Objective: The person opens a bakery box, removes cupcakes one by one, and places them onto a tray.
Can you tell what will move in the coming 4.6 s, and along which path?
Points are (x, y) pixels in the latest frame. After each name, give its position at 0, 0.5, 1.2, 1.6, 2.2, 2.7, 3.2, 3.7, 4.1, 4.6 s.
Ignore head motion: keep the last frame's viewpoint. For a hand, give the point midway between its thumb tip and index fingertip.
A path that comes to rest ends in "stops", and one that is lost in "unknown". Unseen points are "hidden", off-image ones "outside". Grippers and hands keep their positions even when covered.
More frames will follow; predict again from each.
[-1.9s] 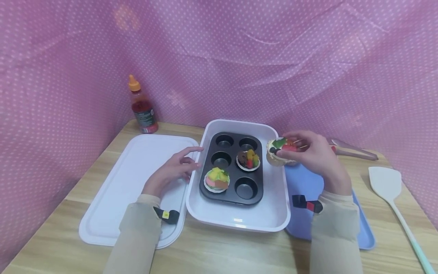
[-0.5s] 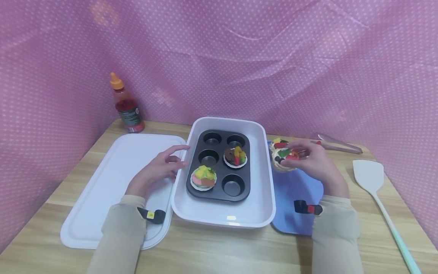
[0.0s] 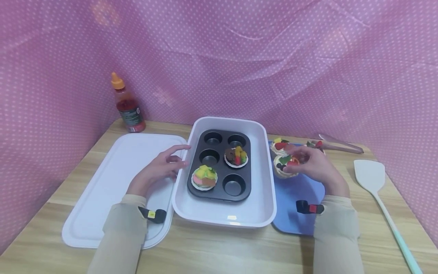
right hand: (282, 161) (281, 167) (282, 170) (282, 169) (284, 164) (276, 149) (256, 146) (241, 148) (233, 151) (233, 153)

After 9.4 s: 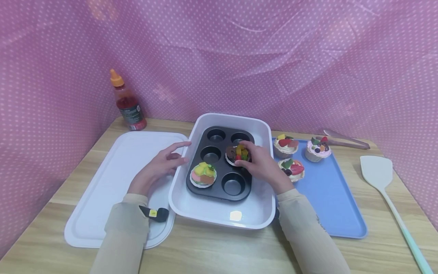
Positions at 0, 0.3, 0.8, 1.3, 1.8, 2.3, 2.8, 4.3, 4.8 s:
chocolate cupcake with fruit topping: (237, 155) (238, 155) (238, 155) (238, 155) (238, 154) (239, 154) (240, 152) (242, 150) (260, 143)

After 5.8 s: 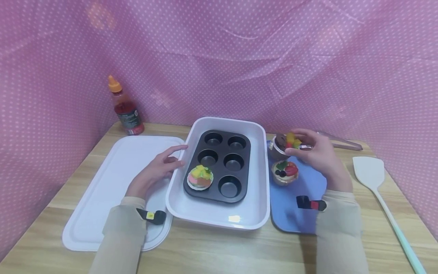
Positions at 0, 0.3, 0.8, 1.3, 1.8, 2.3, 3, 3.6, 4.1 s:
chocolate cupcake with fruit topping: (285, 145) (296, 147) (307, 151) (314, 156) (323, 164) (324, 169) (322, 174) stops
right hand: (286, 141) (296, 143) (306, 147) (312, 153) (321, 160) (322, 165) (319, 171) stops

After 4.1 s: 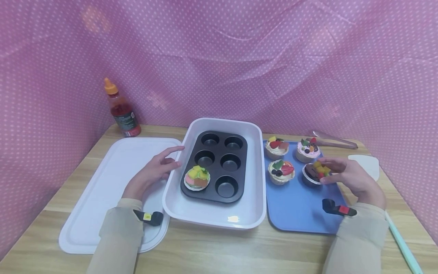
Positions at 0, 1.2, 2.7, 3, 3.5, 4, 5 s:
right hand: (315, 171) (316, 167) (292, 155) (281, 156) (266, 155) (251, 156) (233, 163)

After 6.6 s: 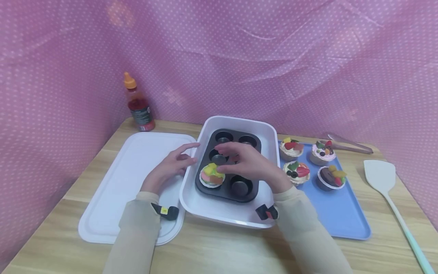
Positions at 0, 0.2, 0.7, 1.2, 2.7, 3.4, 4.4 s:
right hand: (213, 160) (209, 163) (206, 166) (205, 171) stops

